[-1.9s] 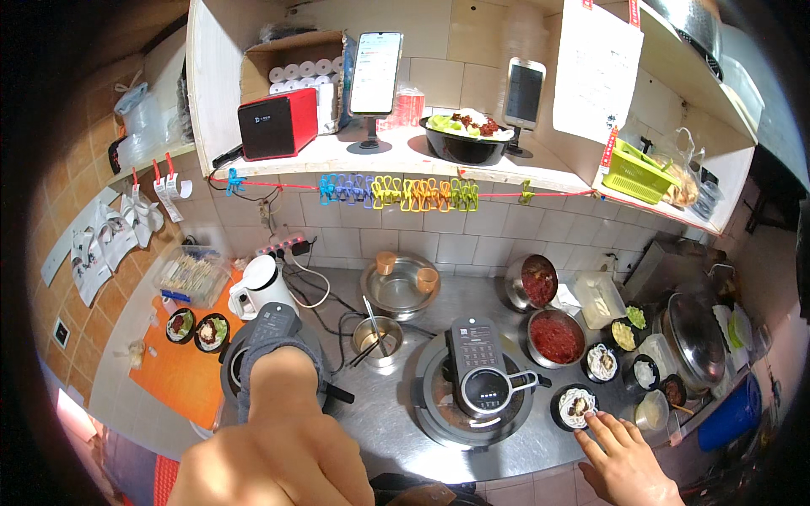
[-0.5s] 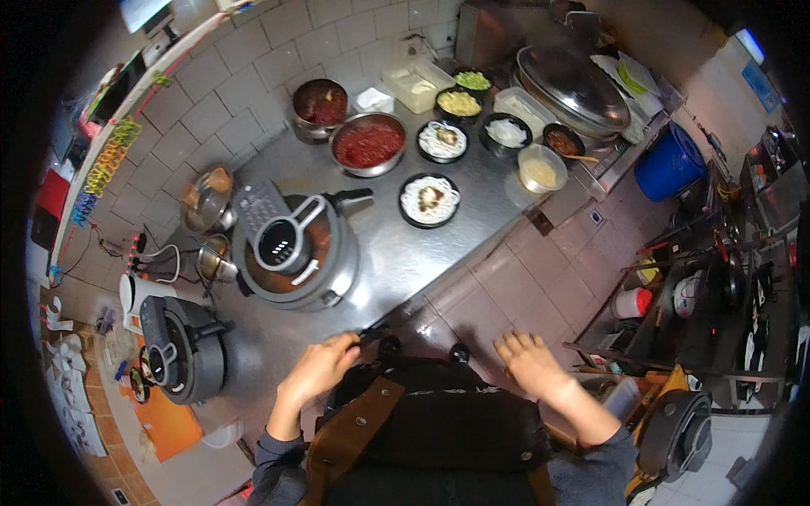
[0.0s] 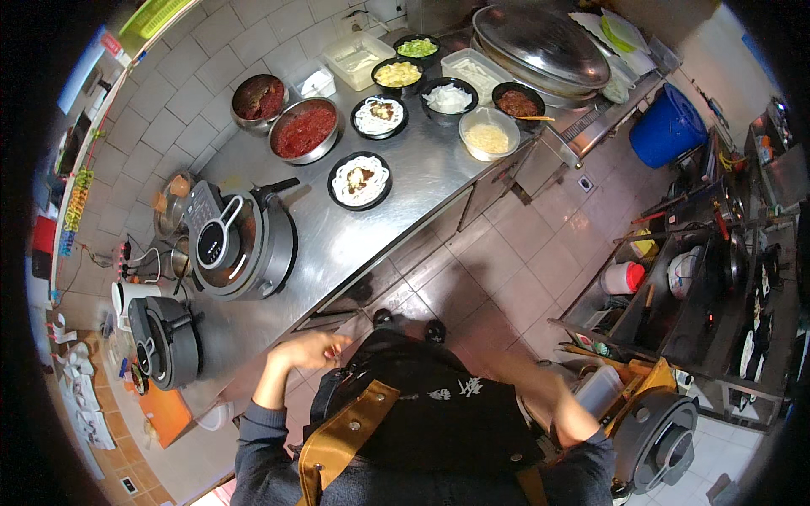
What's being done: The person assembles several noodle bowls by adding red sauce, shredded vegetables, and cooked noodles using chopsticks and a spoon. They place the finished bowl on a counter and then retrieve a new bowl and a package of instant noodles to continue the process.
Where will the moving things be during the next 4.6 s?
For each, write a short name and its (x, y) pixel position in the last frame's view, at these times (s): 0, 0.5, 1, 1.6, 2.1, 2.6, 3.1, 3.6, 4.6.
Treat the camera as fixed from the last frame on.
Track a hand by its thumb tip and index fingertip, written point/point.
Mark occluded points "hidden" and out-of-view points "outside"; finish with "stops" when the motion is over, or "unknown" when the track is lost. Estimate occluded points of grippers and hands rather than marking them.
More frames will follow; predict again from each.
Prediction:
black bowl of white noodles with sauce: (359, 181) (358, 182) (390, 159) stops
left hand: (335, 364)/(352, 344) (324, 195)/(333, 201) (354, 173)/(367, 182) (360, 199)/(378, 206) (398, 272)/(416, 272) (421, 340)/(427, 334) (418, 398)/(420, 393) (477, 393)/(476, 389) (739, 413)/(747, 418)
right hand: (485, 377)/(475, 353) (495, 345)/(459, 413) (457, 202)/(387, 225) (633, 137)/(602, 126) unknown

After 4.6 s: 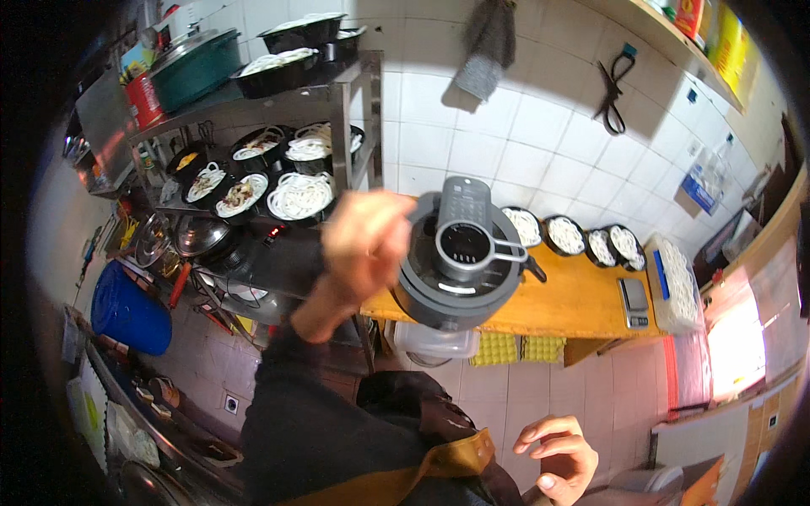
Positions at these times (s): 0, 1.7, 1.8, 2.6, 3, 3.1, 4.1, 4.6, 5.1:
left hand: (403, 227)/(410, 208) outside outside unknown

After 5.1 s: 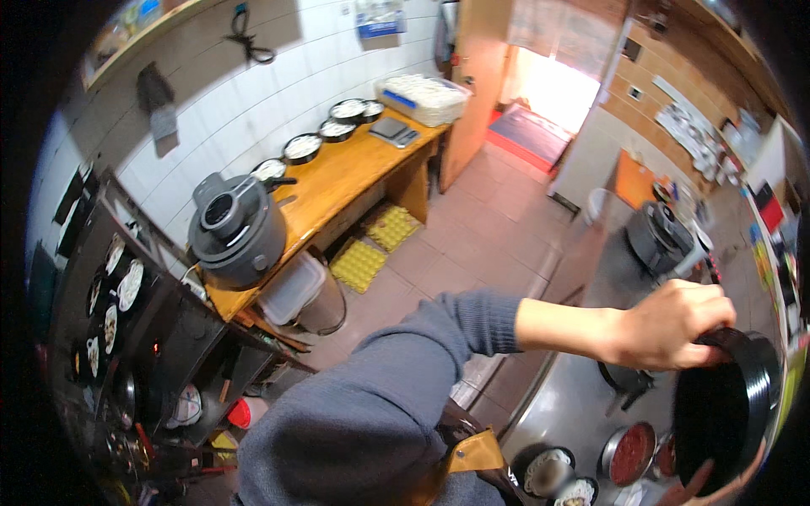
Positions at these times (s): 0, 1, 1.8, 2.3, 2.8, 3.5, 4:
stack of black plastic bowls: (724, 411) (365, 249) (333, 176) (345, 169) (347, 169) hidden hidden
empty black plastic bowl: hidden (376, 261) (355, 192) (345, 189) (462, 238) (499, 326) (485, 292)
left hand: (711, 361)/(719, 327) (340, 266)/(334, 262) (314, 194)/(308, 189) (316, 191)/(315, 189) (431, 226)/(431, 223) (401, 148)/(385, 129) (395, 141)/(394, 135)
right hand: (717, 452)/(751, 444) (407, 246)/(406, 243) (367, 198)/(359, 200) (380, 177)/(364, 175) (480, 250)/(478, 252) (504, 342)/(504, 343) (487, 312)/(493, 315)

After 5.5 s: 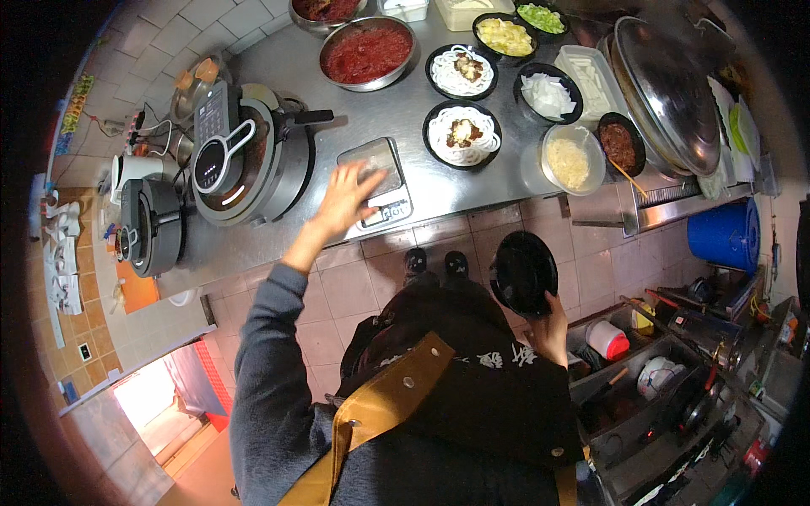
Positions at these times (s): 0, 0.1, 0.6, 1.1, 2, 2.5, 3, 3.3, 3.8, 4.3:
empty black plastic bowl: (524, 273) (519, 268) (505, 259) (462, 244) (363, 173) stops
small digital kitchen scale: (376, 181) (378, 200) stops
round clear tub of shredded cheese: (571, 161) (571, 161) (571, 161) (571, 161) (571, 161) (567, 160) (548, 181) (545, 180) (549, 180) (559, 204)
round clear plastic lid: (573, 158) (573, 158) (573, 158) (573, 158) (573, 158) (569, 158) (548, 178) (545, 177) (558, 177) (530, 118)
left hand: (371, 208)/(384, 170) (369, 230)/(385, 206) (379, 236)/(397, 214) (402, 228)/(402, 215) (324, 187)/(335, 201) (334, 238)/(339, 241) (519, 208)/(535, 191) (519, 201)/(534, 190) (530, 205)/(545, 191) (500, 128)/(494, 122)
right hand: (544, 300)/(540, 289) (539, 293)/(535, 283) (531, 276)/(523, 264) (495, 254)/(493, 239) (558, 214)/(551, 213) (573, 186)/(571, 194) (547, 208)/(544, 208) (547, 214)/(550, 199) (542, 210)/(543, 196) (562, 232)/(564, 214)

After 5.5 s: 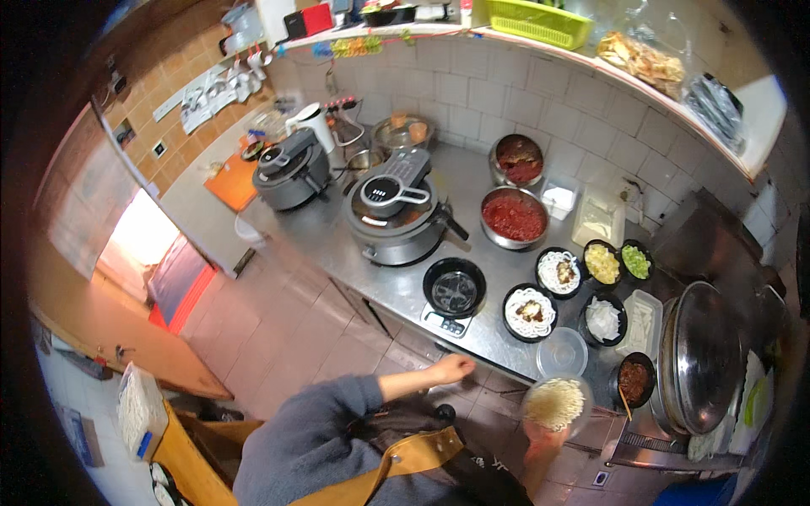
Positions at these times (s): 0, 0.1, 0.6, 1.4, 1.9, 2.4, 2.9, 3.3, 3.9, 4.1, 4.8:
round clear tub of shredded cheese: (556, 406) (541, 397) (506, 361) (357, 346) (317, 400) (326, 493) outside outside outside outside outside
left hand: (475, 369)/(473, 365) (457, 365)/(455, 362) (396, 371)/(399, 369) (318, 427)/(320, 423) outside outside outside outside unknown
right hand: (560, 422)/(567, 407) (554, 414)/(560, 398) (516, 384)/(529, 360) (378, 358)/(367, 350) (337, 395)/(325, 394) (371, 503)/outside outside outside outside outside outside

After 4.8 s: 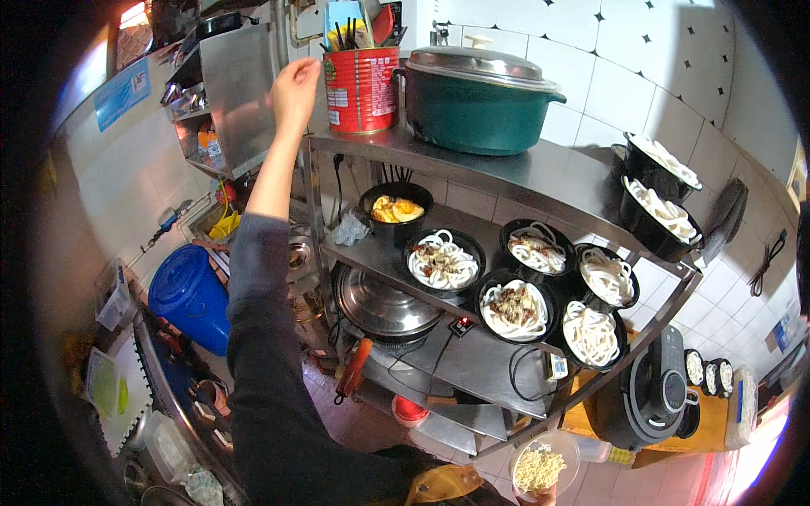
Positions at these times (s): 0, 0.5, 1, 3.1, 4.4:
round clear tub of shredded cheese: (543, 466) (536, 467) (530, 464) (525, 450) hidden
pair of black chopsticks: hidden (359, 28) (326, 27) (371, 249) hidden
left hand: (318, 63)/(310, 61) (355, 25)/(346, 20) (326, 6)/(320, 4) (293, 261)/(301, 254) unknown

